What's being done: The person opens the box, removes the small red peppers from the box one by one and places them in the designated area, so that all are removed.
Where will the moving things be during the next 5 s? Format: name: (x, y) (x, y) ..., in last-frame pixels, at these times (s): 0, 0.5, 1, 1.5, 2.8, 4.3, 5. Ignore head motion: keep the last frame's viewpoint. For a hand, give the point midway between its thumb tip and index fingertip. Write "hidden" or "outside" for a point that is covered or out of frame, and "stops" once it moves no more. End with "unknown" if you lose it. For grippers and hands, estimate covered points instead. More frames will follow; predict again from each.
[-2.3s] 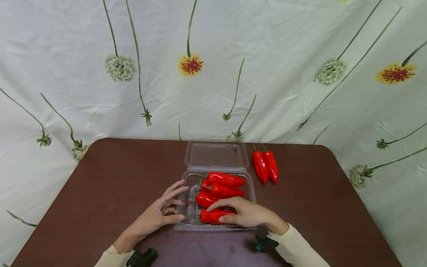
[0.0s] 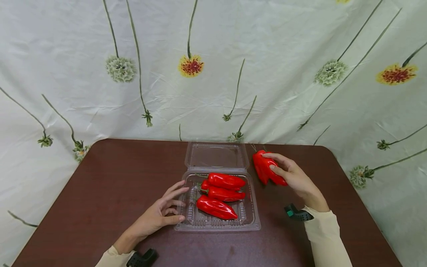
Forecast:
small red pepper: (271, 168) (280, 163) (284, 163) (283, 167) stops
right hand: (257, 161) (268, 155) (275, 155) (274, 159) (272, 160) (246, 162) (216, 190)

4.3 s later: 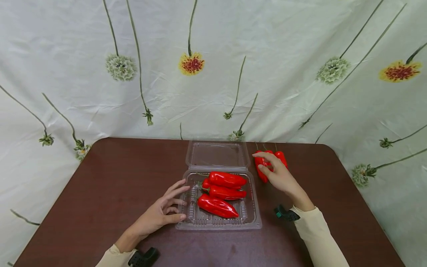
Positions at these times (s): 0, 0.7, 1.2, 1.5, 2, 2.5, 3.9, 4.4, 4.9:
small red pepper: (218, 206) (218, 206) (218, 206) (215, 209) (213, 212) (214, 212) (229, 191) (240, 184) (250, 172)
right hand: (247, 161) (217, 189) (203, 206) (201, 211) (199, 214) (200, 211) (216, 189) (226, 182) (236, 169)

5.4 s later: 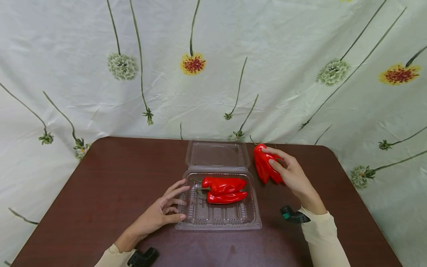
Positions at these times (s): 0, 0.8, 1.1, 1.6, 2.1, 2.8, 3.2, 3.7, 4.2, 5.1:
small red pepper: (268, 162) (285, 159) (291, 160) (294, 162) (295, 166) (294, 167) stops
right hand: (256, 155) (274, 149) (280, 150) (283, 154) (285, 156) (285, 158) (284, 159) (282, 158) (284, 158) (275, 152)

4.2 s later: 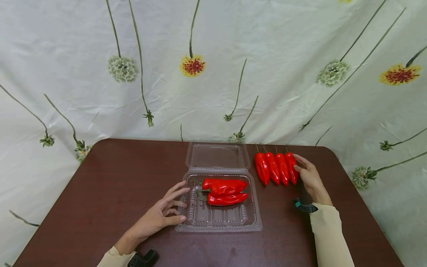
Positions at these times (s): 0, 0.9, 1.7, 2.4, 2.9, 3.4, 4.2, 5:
right hand: (285, 159) (276, 153) (241, 166) (217, 182) (216, 189) (218, 192) (219, 194) (219, 189)

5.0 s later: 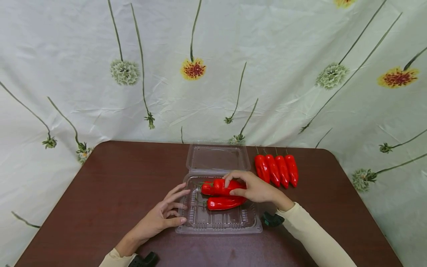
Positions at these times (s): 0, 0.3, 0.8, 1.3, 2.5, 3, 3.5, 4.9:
small red pepper: (229, 188) (233, 183) (242, 174) (249, 170) (268, 158) (277, 155) (289, 155) (308, 164)
right hand: (219, 190) (223, 186) (233, 177) (238, 170) (258, 151) (266, 148) (278, 147) (297, 153)

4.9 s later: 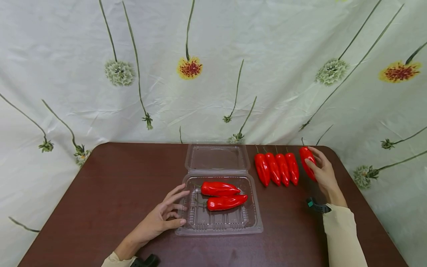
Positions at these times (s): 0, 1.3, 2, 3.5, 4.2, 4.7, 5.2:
right hand: (297, 152) (293, 156) (290, 157) (293, 159) (295, 159) (297, 160) (296, 153)

